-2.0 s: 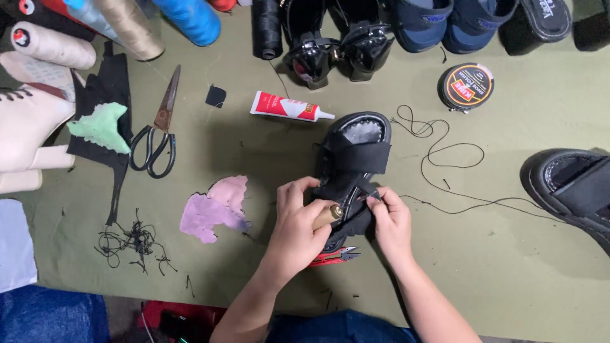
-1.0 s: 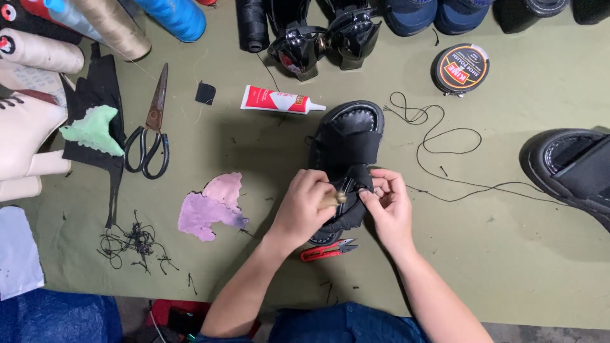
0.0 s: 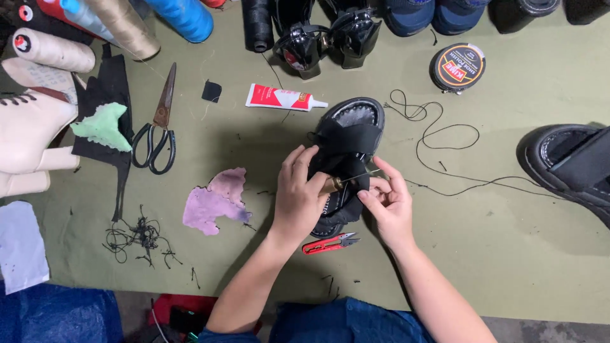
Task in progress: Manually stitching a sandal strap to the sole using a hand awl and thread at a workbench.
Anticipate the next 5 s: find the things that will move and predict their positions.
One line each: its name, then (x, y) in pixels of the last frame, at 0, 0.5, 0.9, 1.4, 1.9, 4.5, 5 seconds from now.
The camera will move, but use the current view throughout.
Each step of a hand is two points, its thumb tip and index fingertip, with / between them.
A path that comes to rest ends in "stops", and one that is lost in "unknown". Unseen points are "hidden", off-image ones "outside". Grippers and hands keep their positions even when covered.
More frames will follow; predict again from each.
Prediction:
black strap sandal: (345, 166) (340, 169) (341, 169) (332, 176) stops
wooden-handled awl: (333, 185) (265, 203) (122, 255) (221, 208) (238, 200) hidden hidden
left hand: (327, 184)/(326, 177) (285, 207)/(283, 219) (152, 249)/(143, 235) (241, 201)/(245, 200) (259, 198)/(263, 195) unknown
right hand: (364, 194)/(381, 161) (364, 190)/(373, 168) (365, 191)/(374, 170) (474, 202)/(464, 197) (453, 178)/(453, 179) unknown

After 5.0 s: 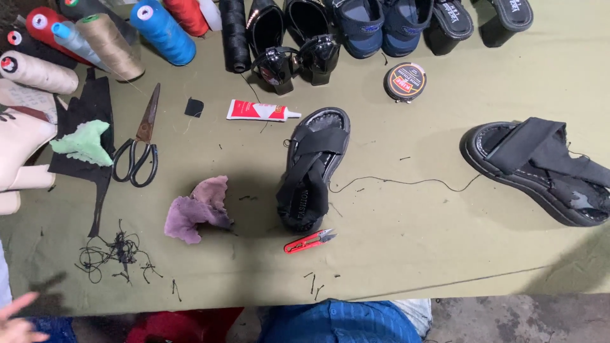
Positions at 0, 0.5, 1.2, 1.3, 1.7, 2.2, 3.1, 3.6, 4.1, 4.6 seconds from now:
black strap sandal: (312, 169) (312, 169) (312, 169) (312, 169) (312, 169) (312, 169) (323, 165) (320, 163) (321, 165) (324, 175)
wooden-handled awl: hidden (183, 241) (297, 218) (286, 221) (269, 239) (226, 235) (295, 204) (264, 190) (235, 200) (306, 185)
long black thread: hidden (367, 251) (360, 251) (388, 246) (391, 247) (403, 246) stops
left hand: (19, 311)/(51, 293) (206, 237)/(212, 215) (315, 222)/(334, 213) (309, 223)/(319, 225) (291, 246)/(303, 248) (233, 236)/(249, 242) (308, 213)/(315, 199) (273, 197)/(269, 177) (241, 206)/(237, 190) (306, 194)/(303, 172)

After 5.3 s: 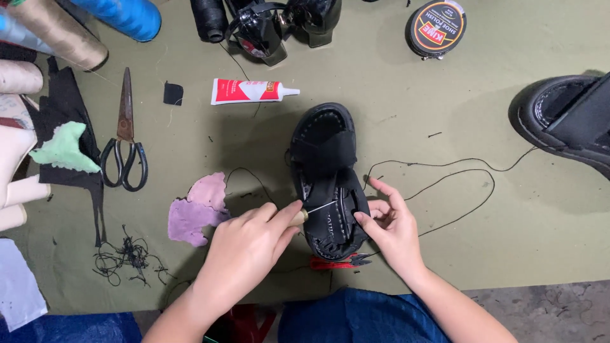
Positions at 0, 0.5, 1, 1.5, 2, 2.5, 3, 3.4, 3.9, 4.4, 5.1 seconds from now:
black strap sandal: (328, 181) (329, 179) (327, 173) (323, 171) (320, 171) (320, 173) (329, 161) (312, 178) (292, 183) (288, 187) (288, 187)
wooden-handled awl: (298, 218) (306, 209) (302, 207) (301, 211) (300, 212) (313, 203) (319, 198) (291, 200) (276, 206) (277, 211) (280, 211)
black thread strand: (429, 165) (429, 165) (429, 165) (429, 165) (429, 165) (429, 165) (429, 165) (429, 165) (384, 201) (370, 178) (364, 195)
left hand: (291, 228)/(297, 204) (276, 218)/(304, 197) (299, 216)/(303, 194) (299, 222)/(301, 198) (299, 225)/(302, 198) (315, 213)/(315, 193) (316, 206)/(318, 194) (288, 202)/(292, 200) (271, 206)/(266, 213) (271, 214)/(265, 219) (274, 215)/(277, 213)
right hand: (358, 214)/(370, 181) (354, 224)/(359, 197) (333, 249)/(335, 222) (334, 249)/(333, 224) (335, 249)/(332, 226) (335, 250)/(332, 229) (346, 238)/(337, 223) (365, 169)/(349, 146) (375, 198)/(384, 207) (363, 169)/(363, 168) (339, 210)/(350, 192)

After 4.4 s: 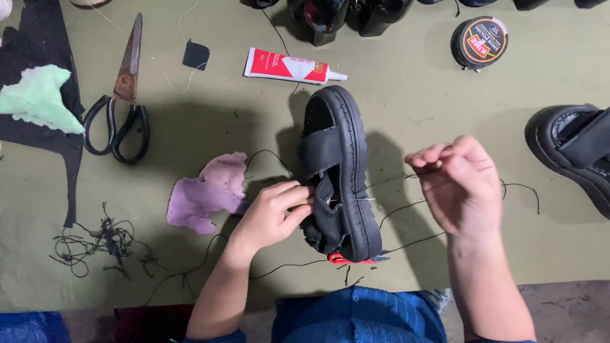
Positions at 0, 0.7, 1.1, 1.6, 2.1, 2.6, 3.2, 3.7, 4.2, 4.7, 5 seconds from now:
black strap sandal: (339, 175) (340, 175) (343, 174) (339, 164) (339, 179) (339, 176) (335, 184) (333, 187) (345, 169) (355, 174) (366, 171)
wooden-handled awl: (316, 201) (319, 202) (323, 201) (327, 207) (337, 216) (333, 219) (330, 230) (329, 235) (326, 232) (337, 229) (338, 227)
black thread strand: (410, 176) (387, 194) (388, 188) (390, 172) (405, 177) (403, 178) (399, 178) (400, 179) (445, 186) (446, 184) (473, 189)
left hand: (309, 204)/(302, 209) (312, 205)/(315, 203) (319, 204)/(320, 203) (338, 211)/(335, 198) (344, 225)/(339, 214) (344, 225)/(347, 207) (340, 234)/(336, 224) (339, 240)/(331, 228) (331, 241)/(323, 228) (341, 240)/(332, 234) (343, 234)/(337, 226)
right hand: (447, 163)/(446, 161) (383, 205)/(395, 187) (380, 205)/(392, 192) (406, 188)/(395, 179) (410, 198)/(388, 195) (377, 215)/(390, 192) (371, 215)/(388, 193) (370, 217)/(391, 196) (380, 200)/(394, 183) (376, 215)/(405, 168) (415, 181)/(402, 189)

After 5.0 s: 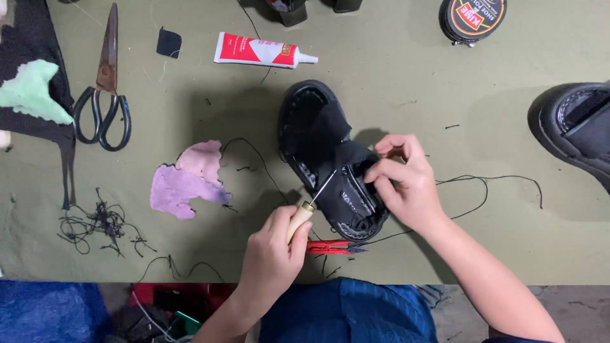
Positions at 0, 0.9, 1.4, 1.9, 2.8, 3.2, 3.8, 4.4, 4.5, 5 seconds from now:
black strap sandal: (331, 160) (321, 167) stops
wooden-handled awl: (300, 217) (293, 233) (293, 225) (284, 234) (295, 226) (290, 229) (292, 219) (295, 208) (293, 208) (288, 206)
black thread strand: (443, 181) (411, 172) (412, 171) (413, 170) stops
left hand: (305, 225)/(299, 216) (294, 244)/(286, 231) (295, 234)/(288, 221) (286, 243)/(278, 228) (296, 235)/(288, 220) (290, 239)/(282, 225) (292, 229)/(285, 217) (289, 217)/(292, 203) (287, 216)/(290, 201) (284, 214)/(282, 201)
right hand: (382, 170)/(368, 179) (334, 188)/(329, 181) (336, 183)/(337, 182) (336, 181)/(347, 184) (334, 179)/(325, 178) (334, 180)/(327, 176) stops

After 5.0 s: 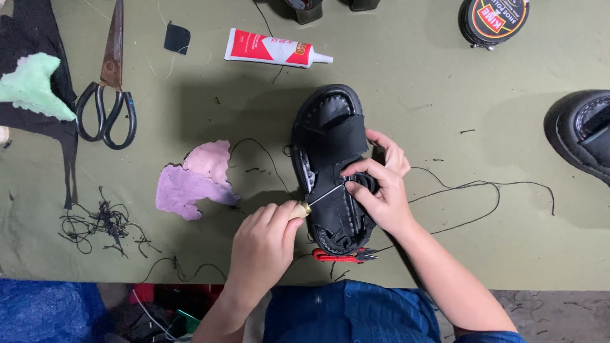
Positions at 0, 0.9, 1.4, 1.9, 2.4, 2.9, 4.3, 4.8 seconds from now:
black strap sandal: (333, 169) (332, 169) (332, 170) (338, 170) (338, 170) (338, 170) (338, 170) (343, 156)
wooden-handled awl: (300, 211) (298, 207) (301, 208) (216, 170) (237, 182) (237, 182) (254, 173) (233, 178)
red thread snips: (342, 255) (342, 255) (342, 255) (342, 255) (342, 255) (346, 262) (193, 181) (195, 192)
long black thread: (440, 230) (440, 230) (440, 230) (440, 230) (440, 230) (407, 286) (384, 294) (382, 303)
left hand: (297, 219)/(295, 205) (292, 215)/(297, 206) (293, 214)/(304, 207) (218, 186)/(206, 163) (301, 274)/(298, 258) (327, 266)/(326, 259) (256, 184)/(238, 181) (359, 246)/(350, 232)
right hand: (347, 183)/(344, 177) (350, 186)/(344, 174) (344, 191)/(344, 177) (379, 186)/(373, 173) (410, 256)/(407, 246) (459, 262)/(461, 265) (380, 237)/(384, 235) (396, 288)/(398, 295)

